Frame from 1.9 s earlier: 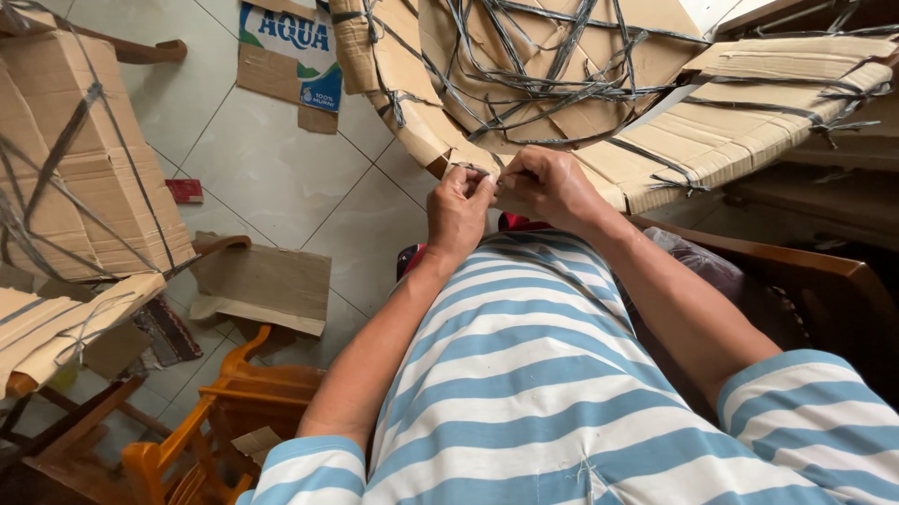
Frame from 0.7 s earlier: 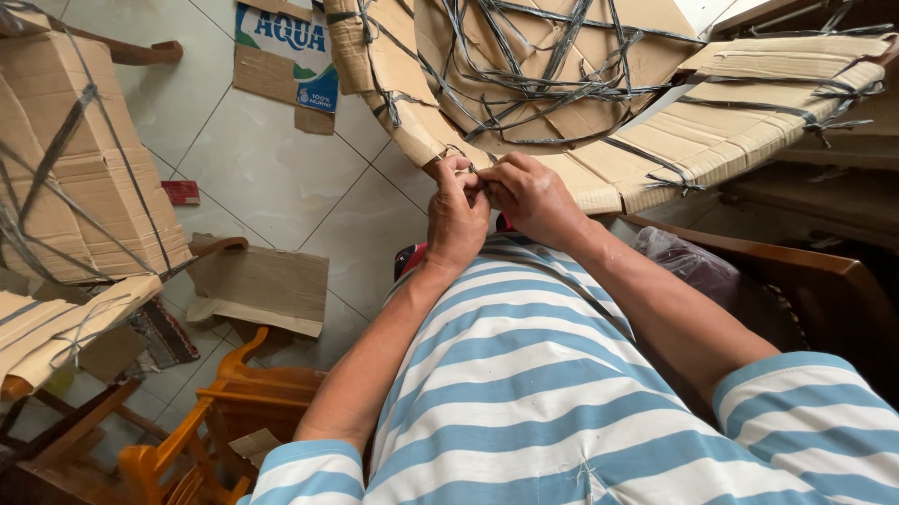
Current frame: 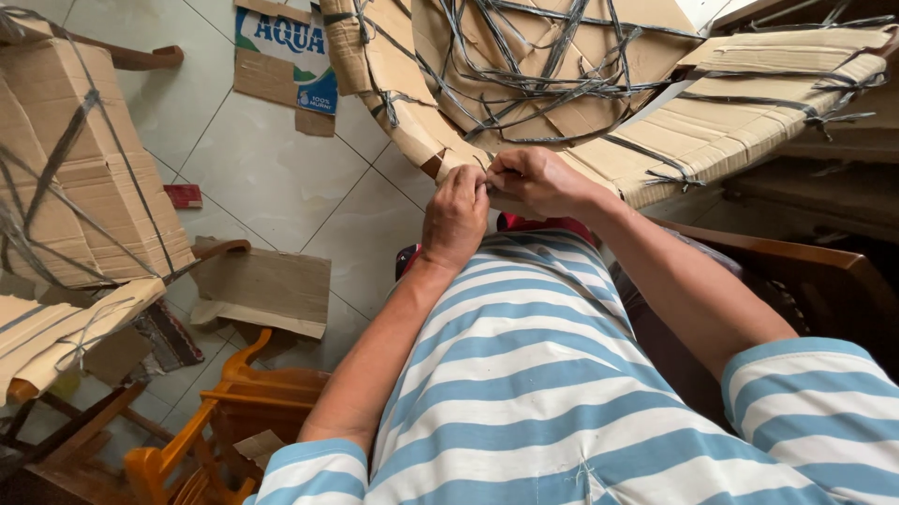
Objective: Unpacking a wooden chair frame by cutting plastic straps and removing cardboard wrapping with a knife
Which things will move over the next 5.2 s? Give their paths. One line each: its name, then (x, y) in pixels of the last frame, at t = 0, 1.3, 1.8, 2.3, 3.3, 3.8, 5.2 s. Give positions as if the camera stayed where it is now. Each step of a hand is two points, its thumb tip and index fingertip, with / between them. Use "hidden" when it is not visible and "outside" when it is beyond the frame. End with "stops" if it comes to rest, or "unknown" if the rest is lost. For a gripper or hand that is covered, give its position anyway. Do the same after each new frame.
left hand: (481, 188)/(483, 177) (492, 187)/(480, 188) (482, 202)/(474, 206) (480, 199)/(473, 192) (507, 203)/(503, 181) (507, 195)/(495, 197) (388, 79)/(345, 70)
right hand: (495, 180)/(494, 188) (485, 185)/(492, 194) (510, 178)/(517, 175) (515, 172)/(517, 164) (512, 169)/(515, 164) (507, 167)/(513, 164) (536, 111)/(529, 104)

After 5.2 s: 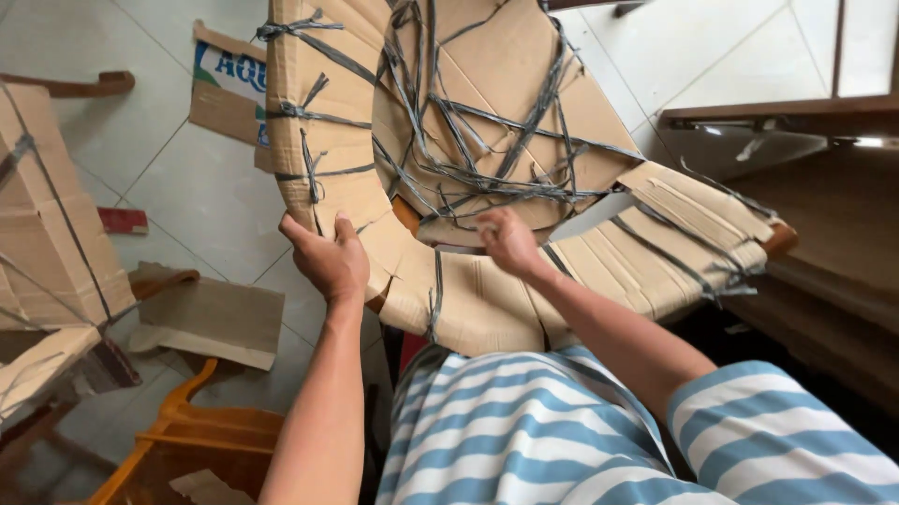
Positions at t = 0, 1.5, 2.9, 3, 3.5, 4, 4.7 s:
grey plastic strap: hidden (500, 230) (561, 326) (574, 319) (563, 284) (560, 323) (563, 324)
left hand: (339, 219)/(296, 210) (341, 223)/(279, 211) (517, 365)/(506, 370) (498, 373)/(488, 379) (451, 346)/(456, 348) (463, 344)/(468, 345) (463, 332)/(465, 331)
right hand: (483, 233)/(477, 223) (515, 288)/(504, 256) (661, 235)/(663, 250) (723, 197)/(728, 219) (566, 179)/(558, 167) (515, 257)/(501, 256) (501, 255)/(499, 261)

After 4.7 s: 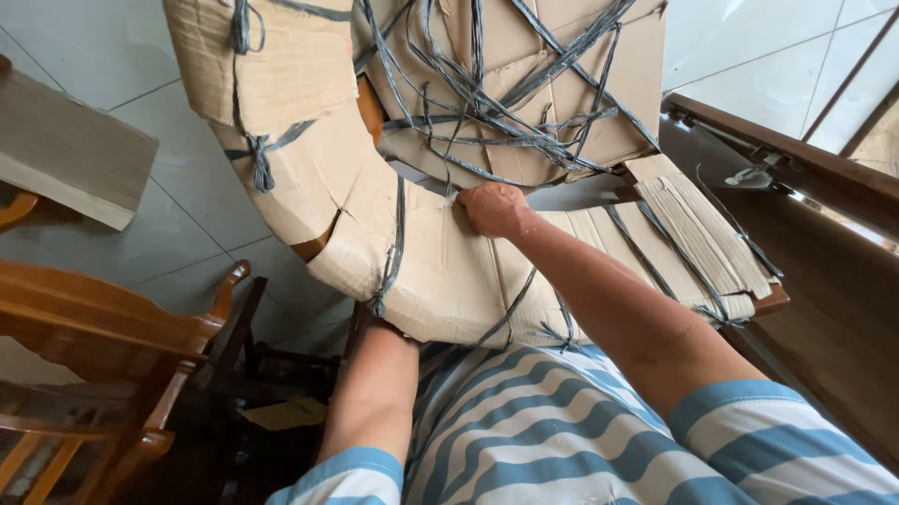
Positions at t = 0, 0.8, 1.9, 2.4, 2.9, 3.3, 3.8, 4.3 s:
grey plastic strap: (514, 304) (522, 300) (465, 398) (457, 410) (452, 384) (474, 387) (506, 349) (436, 333)
left hand: (401, 282)/(401, 279) (402, 334)/(398, 336) (444, 401)/(454, 393) (444, 381)/(451, 378) (441, 385)/(448, 378) (436, 386)/(442, 387) (437, 361)/(436, 371) (424, 319)/(426, 332)
right hand: (471, 204)/(464, 207) (505, 207)/(496, 224) (490, 409)/(484, 406) (524, 438)/(467, 389) (456, 374)/(463, 373) (512, 383)/(520, 381) (633, 300)/(637, 313) (449, 352)/(437, 331)

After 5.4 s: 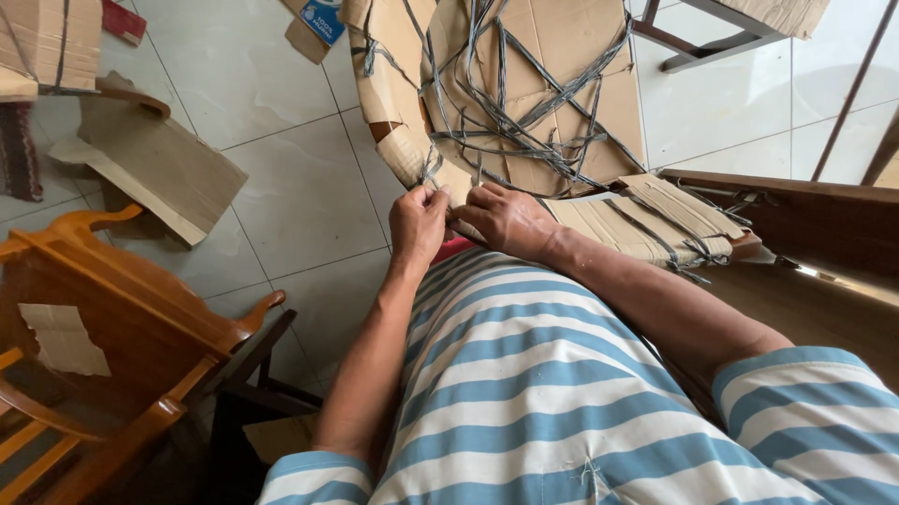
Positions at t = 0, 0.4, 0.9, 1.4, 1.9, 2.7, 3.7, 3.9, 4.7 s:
grey plastic strap: (455, 209) (457, 221) (461, 229) (456, 217) (462, 212) (462, 213) (462, 209) (465, 209) (493, 201)
left hand: (444, 192)/(449, 206) (440, 197)/(441, 203) (447, 226)/(447, 228) (435, 251)/(429, 255) (439, 259)/(433, 265) (458, 233)/(467, 253) (441, 219)/(452, 221) (446, 209)/(451, 222) (480, 205)/(479, 206)
right hand: (452, 224)/(459, 216) (463, 221)/(468, 223) (458, 215)/(463, 212) (469, 189)/(478, 187) (471, 184)/(477, 187) (471, 185)/(476, 190) (471, 187)/(478, 192) (471, 186)/(476, 191) (512, 210)/(516, 211)

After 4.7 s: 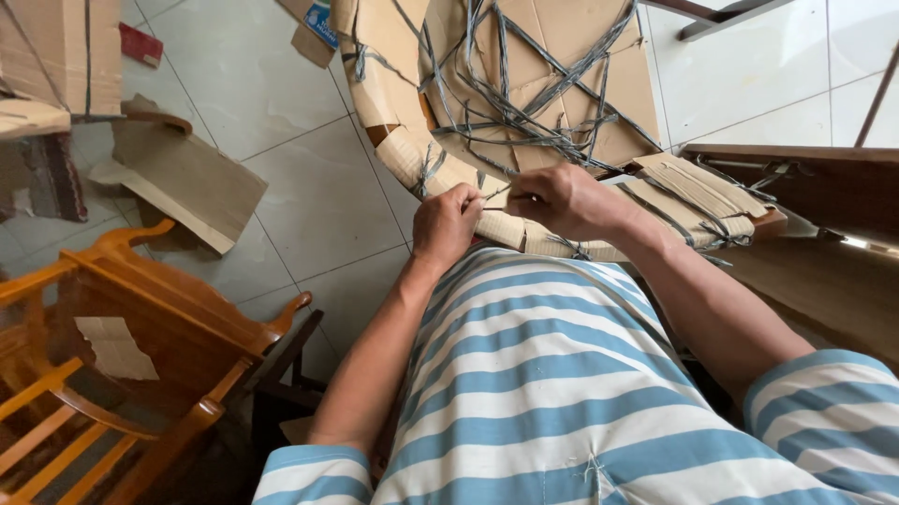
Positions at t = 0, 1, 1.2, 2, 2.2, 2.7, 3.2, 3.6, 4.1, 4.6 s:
grey plastic strap: (492, 199) (468, 196) (467, 201) (463, 204) (463, 207) (463, 198) (462, 200) (463, 202) (465, 203) (469, 210)
left hand: (481, 203)/(480, 204) (464, 194)/(461, 209) (458, 190)/(459, 204) (466, 217)/(452, 191) (467, 219)/(451, 191) (459, 219)/(455, 201) (456, 214)/(460, 210) (456, 215)/(460, 212) (473, 216)/(463, 212) (456, 231)/(452, 240)
right hand: (509, 207)/(514, 208) (477, 199)/(475, 194) (476, 201)/(468, 196) (471, 205)/(468, 198) (475, 213)/(465, 205) (473, 211)/(473, 210) (468, 205)/(469, 214) (465, 207)/(468, 216) (468, 208)/(470, 217) (476, 196)/(481, 201)

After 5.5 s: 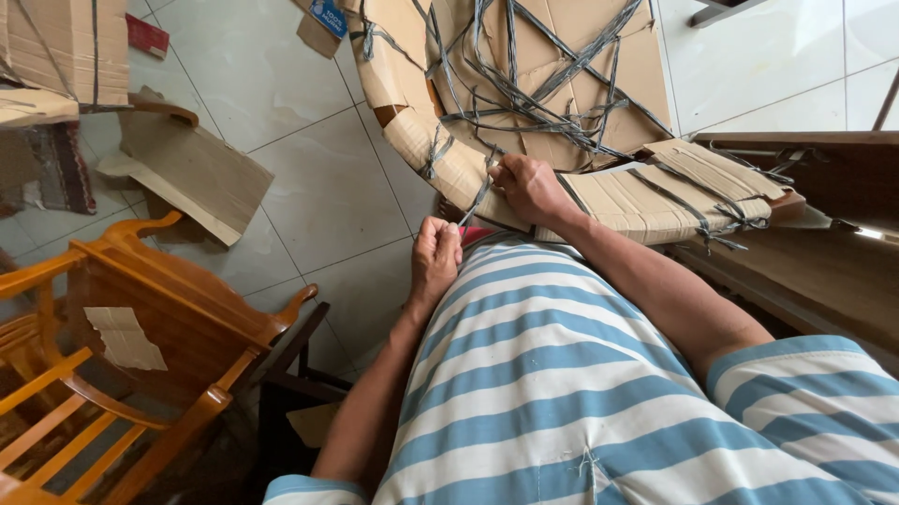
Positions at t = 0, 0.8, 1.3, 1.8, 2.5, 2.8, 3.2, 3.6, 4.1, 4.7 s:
long grey plastic strap: hidden hidden (532, 96) (529, 108) (517, 109) (516, 97) (510, 73) (534, 77) (692, 1) (693, 41)
left hand: (452, 223)/(453, 240) (413, 170)/(377, 169) (411, 119)/(365, 112) (408, 119)/(361, 119) (410, 120)/(362, 121) (409, 120)/(363, 121) (414, 120)/(367, 119) (413, 120)/(366, 116) (413, 116)/(369, 112) (461, 125)/(435, 95)
right hand: (494, 173)/(499, 184) (497, 176)/(497, 185) (569, 138)/(566, 145) (553, 141)/(552, 142) (548, 136)/(542, 134) (543, 119)/(535, 123) (533, 121)/(533, 126) (575, 105)/(575, 101) (715, 50)/(706, 35) (716, 79)/(709, 70)

